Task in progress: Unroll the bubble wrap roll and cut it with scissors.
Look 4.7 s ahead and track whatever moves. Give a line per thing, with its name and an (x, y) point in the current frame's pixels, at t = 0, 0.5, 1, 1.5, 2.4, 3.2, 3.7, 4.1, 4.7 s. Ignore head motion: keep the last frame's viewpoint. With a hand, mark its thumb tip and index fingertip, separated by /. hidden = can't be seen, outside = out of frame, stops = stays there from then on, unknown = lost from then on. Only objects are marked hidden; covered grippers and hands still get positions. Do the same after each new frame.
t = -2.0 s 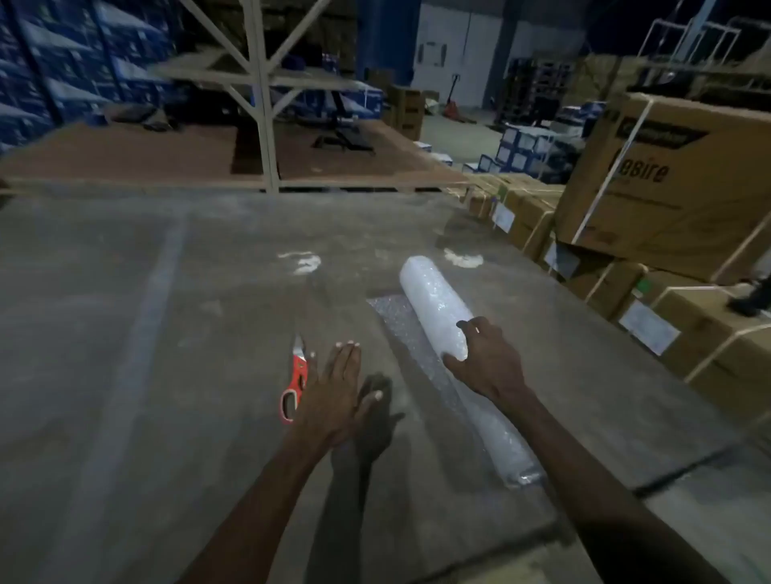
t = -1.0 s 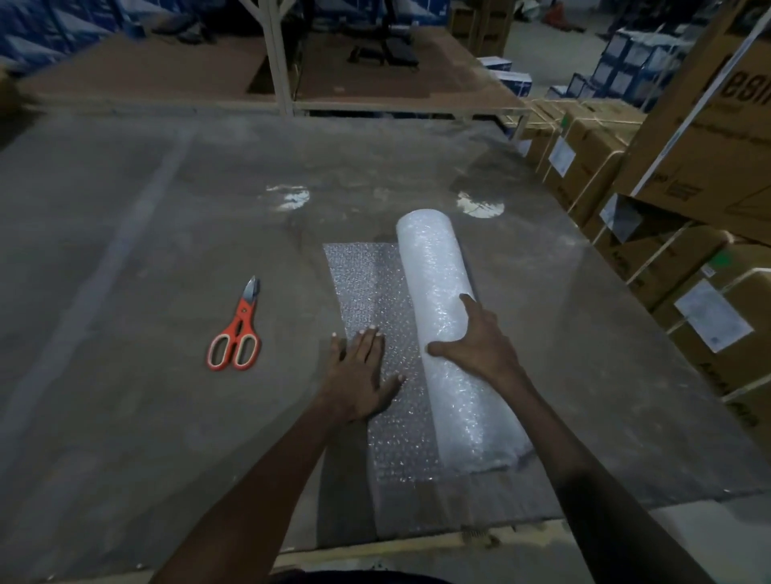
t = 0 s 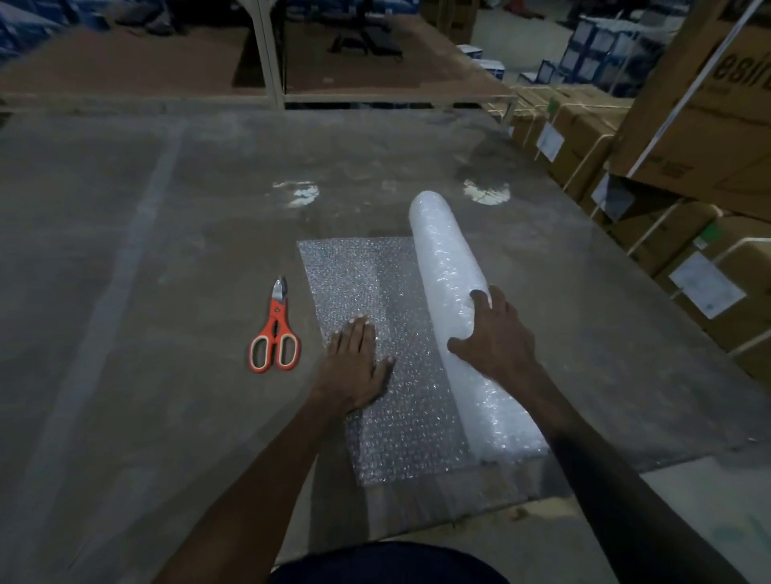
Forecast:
bubble wrap roll: (467, 319) (486, 327) (500, 330) stops
orange-handled scissors: (276, 326) (276, 326) (276, 326) (276, 326) (274, 324) (422, 427) (455, 562) (453, 576) outside
left hand: (388, 353)/(367, 322) (365, 366)/(345, 330) (361, 368)/(342, 331) (287, 363)/(266, 336) (228, 372)/(213, 352) (363, 416)/(343, 375) (371, 408)/(346, 370) (378, 418)/(351, 377) (381, 422)/(351, 378)
right hand: (445, 340)/(471, 290) (475, 326)/(489, 289) (482, 346)/(492, 300) (409, 331)/(423, 295) (253, 336)/(269, 341) (422, 437)/(402, 455) outside unknown

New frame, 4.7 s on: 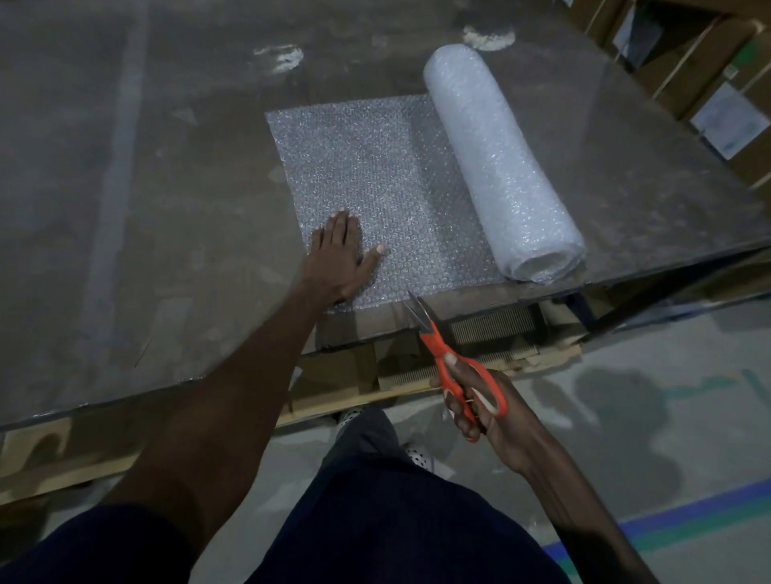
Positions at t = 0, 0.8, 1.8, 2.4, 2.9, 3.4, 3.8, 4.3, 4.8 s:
orange-handled scissors: (443, 358) (447, 334) (445, 333) (442, 324) (440, 320) (437, 315) (435, 312) (431, 307) (429, 300)
right hand: (445, 356)/(429, 384) (438, 347)/(434, 366) (436, 346)/(434, 364) (431, 335)/(431, 354) (428, 331)/(430, 353) (423, 323)/(427, 346) (421, 324)/(426, 340) (416, 315)/(421, 328) (414, 306)/(418, 323)

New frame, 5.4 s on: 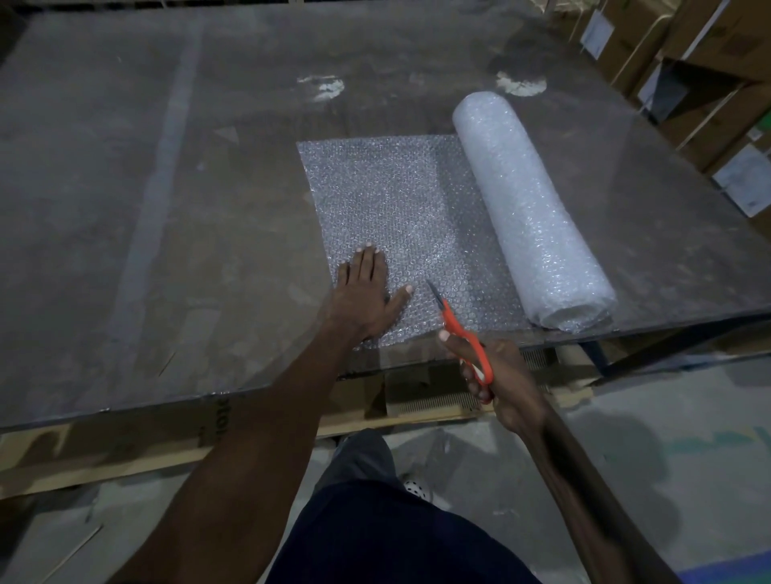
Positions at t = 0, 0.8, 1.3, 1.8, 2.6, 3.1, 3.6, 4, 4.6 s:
orange-handled scissors: (458, 330) (454, 320) (452, 317) (448, 310) (440, 292) (439, 286) (438, 282) (433, 277) (429, 267)
left hand: (408, 286)/(377, 251) (408, 286)/(376, 251) (407, 287)/(377, 252) (407, 285)/(377, 252) (380, 255)/(359, 226) (382, 254)/(359, 226) (381, 254)/(359, 225) (381, 253)/(359, 225) (375, 229)/(354, 205)
right hand: (442, 336)/(445, 350) (440, 321)/(444, 344) (435, 317)/(441, 343) (432, 312)/(439, 335) (426, 298)/(440, 323) (425, 291)/(441, 317) (424, 289)/(434, 312) (418, 283)/(433, 307) (417, 274)/(435, 298)

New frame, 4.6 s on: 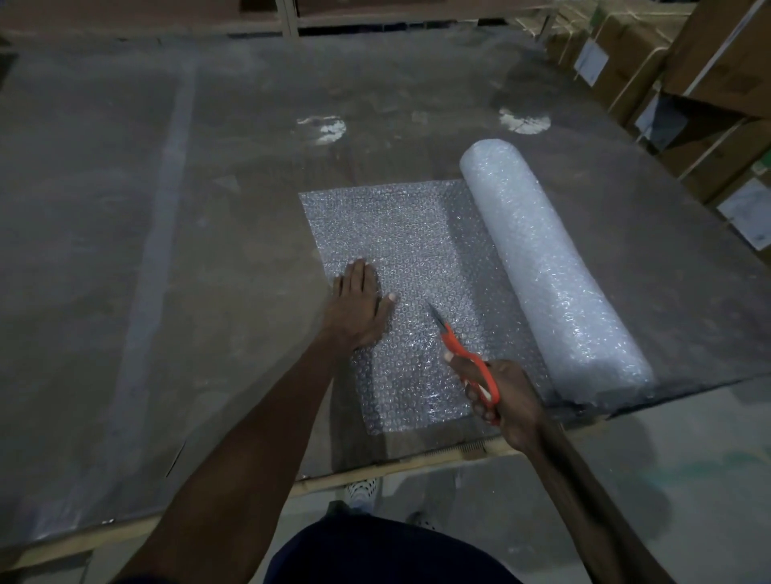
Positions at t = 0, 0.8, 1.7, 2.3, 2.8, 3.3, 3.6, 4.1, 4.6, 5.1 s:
orange-handled scissors: (458, 349) (449, 333) (449, 326) (448, 318) (444, 313) (439, 307) (436, 299) (433, 288) (428, 283) (424, 274)
left hand: (391, 293)/(367, 264) (395, 286)/(373, 255) (395, 287)/(369, 255) (394, 288)/(368, 255) (395, 287)/(368, 255) (394, 287)/(368, 254) (395, 287)/(367, 254) (380, 259)/(356, 234) stops
right hand: (445, 357)/(467, 384) (435, 342)/(449, 366) (435, 332)/(446, 355) (432, 324)/(448, 347) (427, 318)/(443, 342) (424, 314)/(436, 336) (420, 305)/(436, 326) (418, 296)/(432, 318) (414, 288)/(424, 308) (411, 279)/(426, 303)

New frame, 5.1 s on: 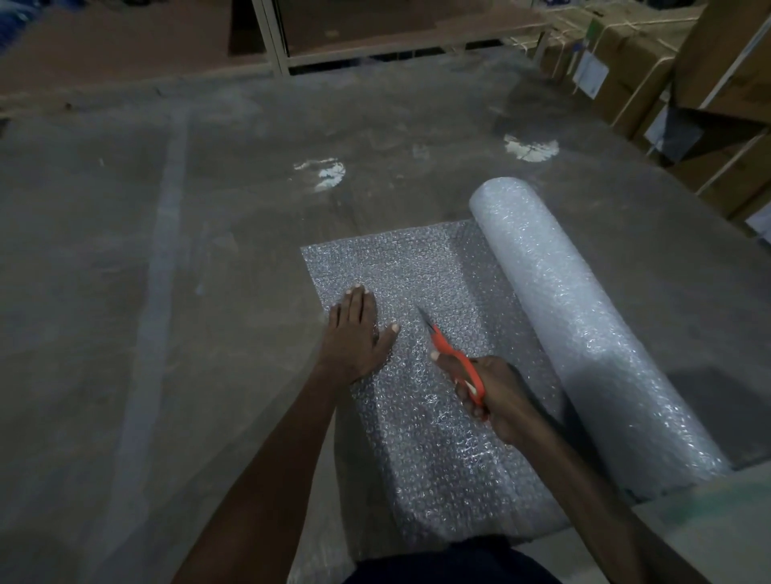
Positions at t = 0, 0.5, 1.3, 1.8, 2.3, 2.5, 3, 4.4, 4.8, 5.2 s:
orange-handled scissors: (447, 349) (444, 345) (438, 335) (435, 328) (434, 324) (433, 321) (430, 316) (417, 293) stops
left hand: (394, 325)/(367, 296) (394, 323)/(365, 290) (386, 298)/(361, 270) (386, 297)/(361, 270) (386, 297)/(360, 270) (386, 297)/(360, 269) (385, 297)/(360, 269) (373, 279)/(351, 256) stops
right hand: (433, 356)/(452, 383) (430, 351)/(441, 375) (423, 345)/(438, 363) (421, 338)/(435, 356) (417, 332)/(430, 352) (418, 329)/(432, 352) (415, 323)/(427, 342) (403, 302)/(423, 322) (403, 299)/(413, 320) (399, 296)/(412, 318)

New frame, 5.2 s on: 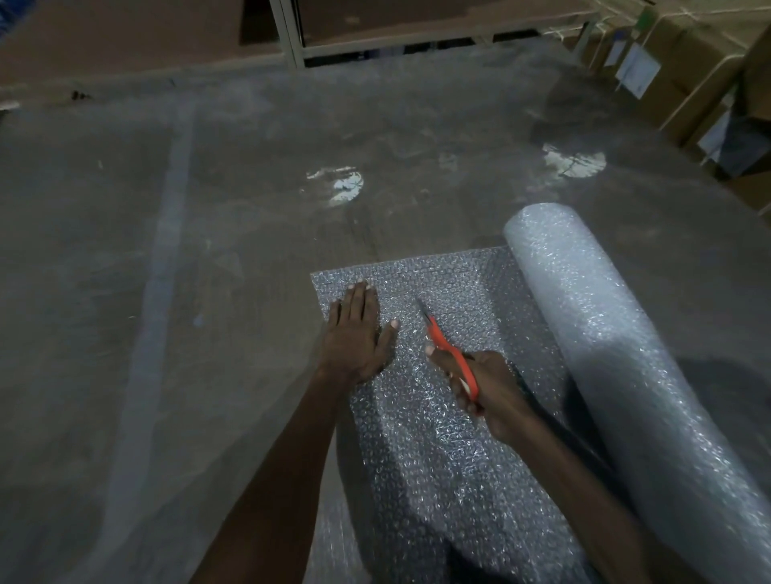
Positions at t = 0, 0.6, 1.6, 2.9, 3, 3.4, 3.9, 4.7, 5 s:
orange-handled scissors: (443, 343) (438, 332) (432, 319) (425, 305) (425, 304) (422, 301) (419, 294) (417, 295) (420, 326)
left hand: (393, 320)/(368, 286) (393, 316)/(368, 284) (389, 308)/(368, 276) (388, 307)/(367, 276) (388, 308)/(367, 276) (388, 307)/(367, 276) (387, 308)/(367, 276) (389, 306)/(368, 275) (379, 327)/(360, 292)
right hand: (425, 352)/(439, 376) (423, 340)/(435, 365) (417, 326)/(434, 351) (407, 311)/(421, 334) (407, 309)/(421, 333) (402, 303)/(418, 328) (400, 297)/(415, 321) (398, 302)/(409, 322) (423, 340)/(418, 342)

